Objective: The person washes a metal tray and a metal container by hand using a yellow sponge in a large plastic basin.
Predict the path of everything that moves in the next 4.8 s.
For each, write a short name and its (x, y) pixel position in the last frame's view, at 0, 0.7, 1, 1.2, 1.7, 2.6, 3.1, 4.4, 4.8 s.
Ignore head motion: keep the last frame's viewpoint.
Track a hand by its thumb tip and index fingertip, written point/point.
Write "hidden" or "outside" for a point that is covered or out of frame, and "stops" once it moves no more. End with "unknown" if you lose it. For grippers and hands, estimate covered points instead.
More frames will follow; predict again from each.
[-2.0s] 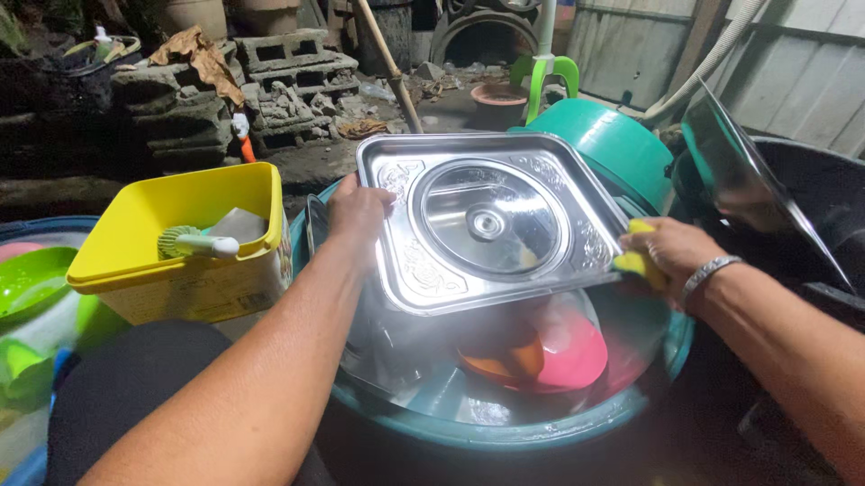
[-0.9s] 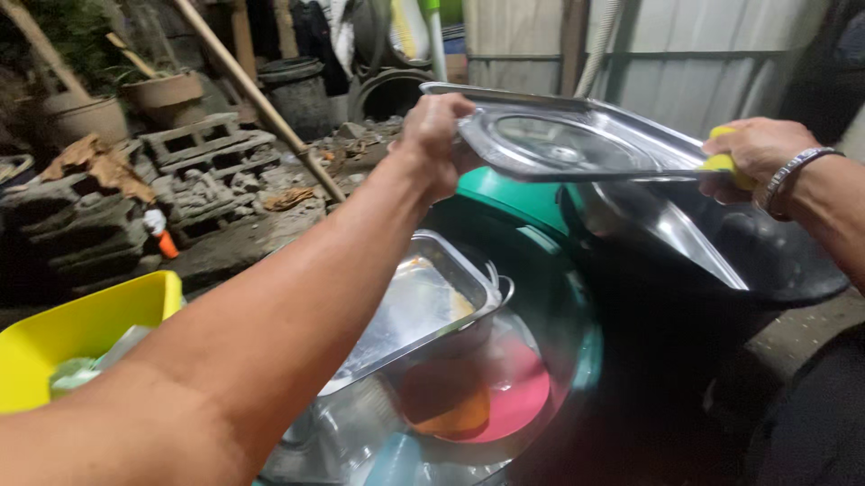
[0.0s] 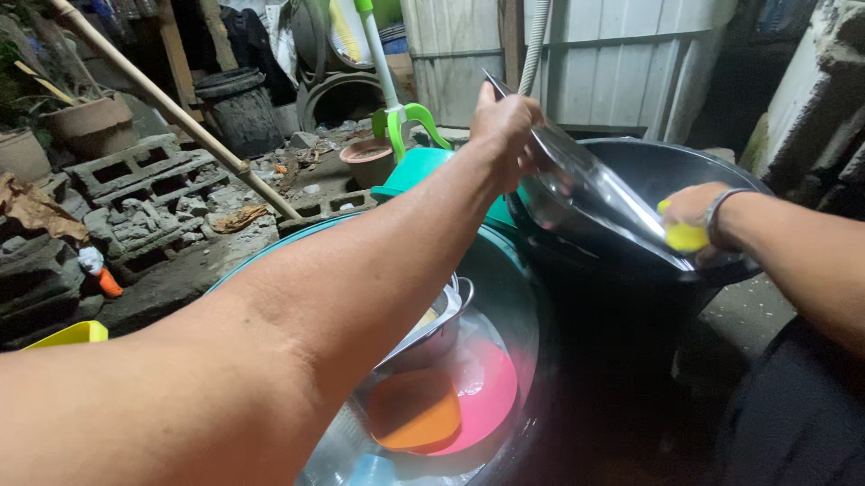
embossed steel lid with oval window: (592, 178) (595, 191) (590, 189) (536, 178) stops
yellow and green sponge: (683, 229) (652, 217) (617, 192) (583, 162) (439, 248) (428, 314) (399, 320) (404, 404) (405, 384)
deep rectangular steel tray: (426, 321) (426, 321) (426, 321) (426, 321) (426, 321) (327, 311) (304, 312) (317, 316) (317, 316)
translucent light blue plastic cup: (370, 471) (370, 471) (370, 471) (370, 471) (370, 471) (370, 471) (370, 471) (394, 449) (387, 407)
left hand: (536, 118)/(514, 90) (565, 151)/(554, 152) (538, 159)/(520, 120) (482, 197)/(470, 167) (362, 341)/(360, 311) (289, 385)/(272, 364) (330, 366)/(330, 344) (359, 436)/(375, 420) (348, 393)/(363, 394)
right hand: (665, 220)/(665, 212) (618, 215)/(611, 212) (602, 174)/(591, 169) (575, 145)/(568, 129) (433, 234)/(421, 214) (422, 300)/(429, 288) (393, 310)/(389, 295) (385, 402)/(375, 393) (387, 375)/(375, 365)

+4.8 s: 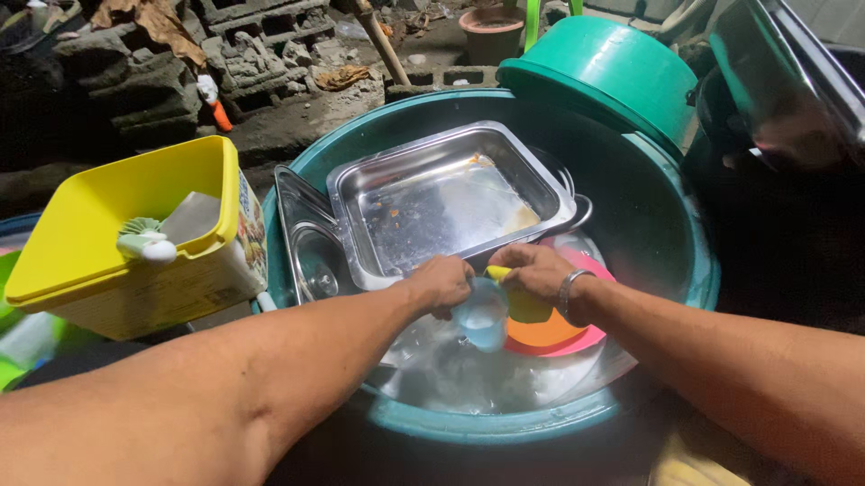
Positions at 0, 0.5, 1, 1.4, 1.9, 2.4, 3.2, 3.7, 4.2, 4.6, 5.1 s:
yellow and green sponge: (522, 297) (537, 293) (543, 275) (547, 262) (553, 246) (561, 292) (594, 294) (607, 255) (586, 191) (599, 195) (583, 180)
deep rectangular steel tray: (449, 205) (449, 205) (432, 200) (441, 203) (431, 210) (446, 212) (466, 223) (447, 204) (474, 183) (477, 190) (488, 215)
translucent light blue plastic cup: (481, 313) (486, 276) (485, 242) (463, 219) (511, 245) (527, 296) (530, 310) stops
left hand: (459, 290)/(471, 295) (465, 253)/(473, 246) (443, 215)/(452, 226) (429, 221)/(432, 228) (379, 247)/(373, 222) (375, 260)/(346, 245) (392, 270)/(387, 267) (384, 246)/(373, 244) (382, 224)/(369, 194) (373, 231)/(367, 208) (391, 247)/(402, 251)
right hand: (504, 282)/(492, 269) (521, 265)/(501, 245) (465, 253)/(475, 207) (429, 222)/(461, 211) (486, 245)/(511, 208) (514, 314)/(499, 269) (567, 300)/(534, 270) (574, 257)/(556, 238) (563, 172)/(554, 144) (580, 168)/(580, 145) (567, 147)/(563, 126)

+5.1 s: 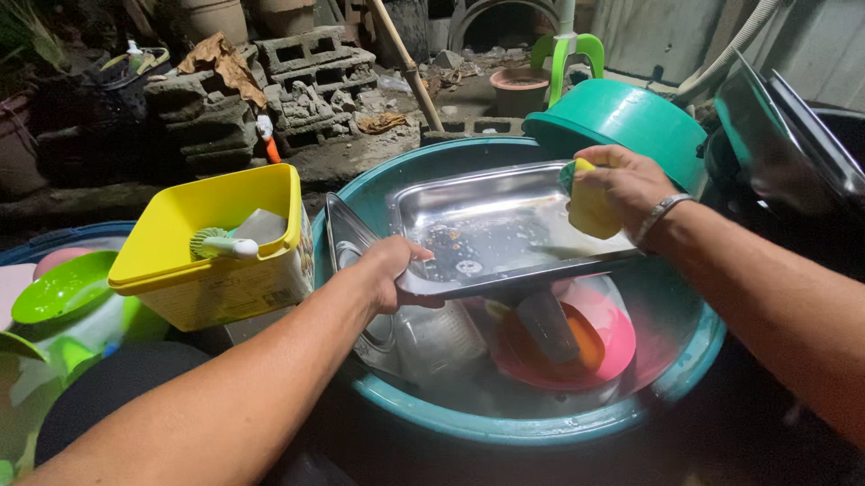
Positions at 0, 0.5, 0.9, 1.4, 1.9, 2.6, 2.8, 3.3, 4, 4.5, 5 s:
yellow and green sponge: (589, 200) (592, 234) (592, 332) stops
deep rectangular steel tray: (511, 229) (480, 204) (466, 201) (545, 221) (541, 223) (530, 212) (540, 216) (525, 212) stops
left hand: (428, 252)/(436, 258) (414, 235)/(401, 213) (406, 231)/(394, 211) (435, 245)/(433, 233) (436, 246)/(436, 221) (427, 241)/(425, 216) (434, 246)/(436, 222) (427, 235)/(429, 213) (428, 236)/(431, 211) (434, 238)/(434, 210) (434, 240)/(431, 212)
right hand: (578, 175)/(575, 159) (572, 214)/(566, 202) (567, 222)/(559, 210) (520, 217)/(540, 199) (497, 210)/(516, 207) (484, 226)/(472, 210) (478, 222)/(482, 215) (553, 190)/(563, 182) (576, 185)/(575, 180) (549, 182)/(553, 177) (506, 190)/(496, 178)

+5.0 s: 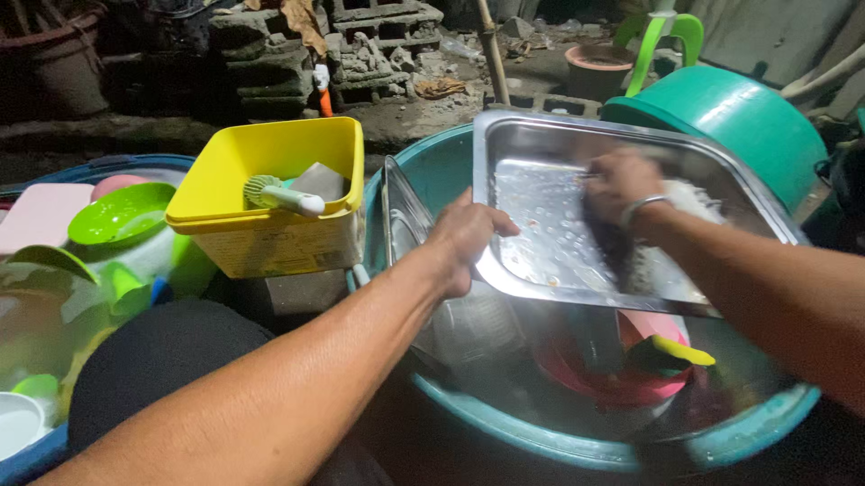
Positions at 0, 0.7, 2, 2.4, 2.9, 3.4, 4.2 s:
deep rectangular steel tray: (624, 213) (657, 205) (626, 222) (587, 192) (557, 209) (586, 210) (571, 151)
left hand: (514, 230)/(510, 195) (502, 228)/(479, 203) (500, 218)/(505, 234) (480, 207)/(474, 187) (459, 205)/(466, 215) (465, 237)/(449, 230) (496, 165)/(507, 134)
right hand: (591, 181)/(581, 165) (550, 278)/(522, 245) (566, 217)/(586, 214) (543, 219)/(531, 199) (676, 224)/(687, 214) (711, 215)/(719, 200) (675, 188)/(673, 191)

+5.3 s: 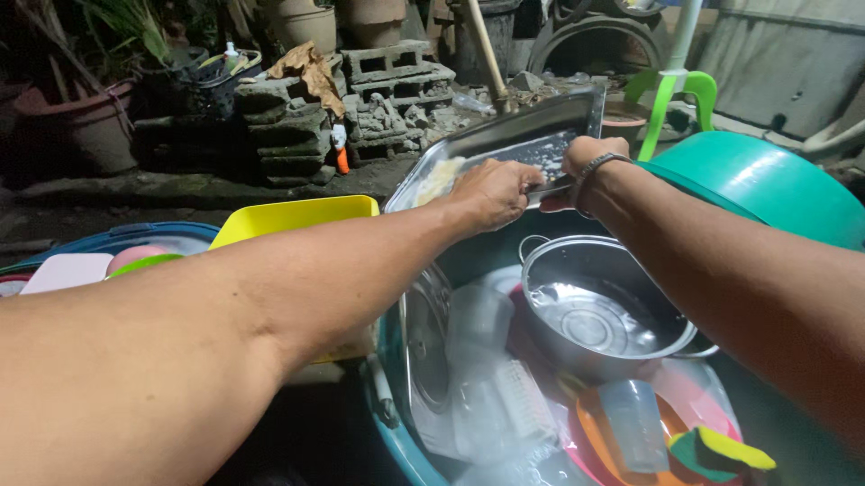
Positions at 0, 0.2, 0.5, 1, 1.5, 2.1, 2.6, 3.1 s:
deep rectangular steel tray: (497, 155) (485, 143) (466, 120) (444, 100) (419, 100) (412, 99) (396, 102) (448, 113)
left hand: (516, 196)/(543, 188) (495, 190)/(518, 179) (478, 179)/(495, 171) (503, 191)/(494, 180) (482, 218)/(481, 200) (471, 171)/(476, 134) (461, 177)/(456, 134) (464, 201)/(471, 145)
right hand: (566, 154)/(572, 149) (542, 144)/(564, 138) (519, 133)/(538, 118) (504, 126)/(505, 93) (483, 152)/(483, 108) (473, 137)/(483, 108) (469, 146)/(472, 116) (545, 123)/(534, 128)

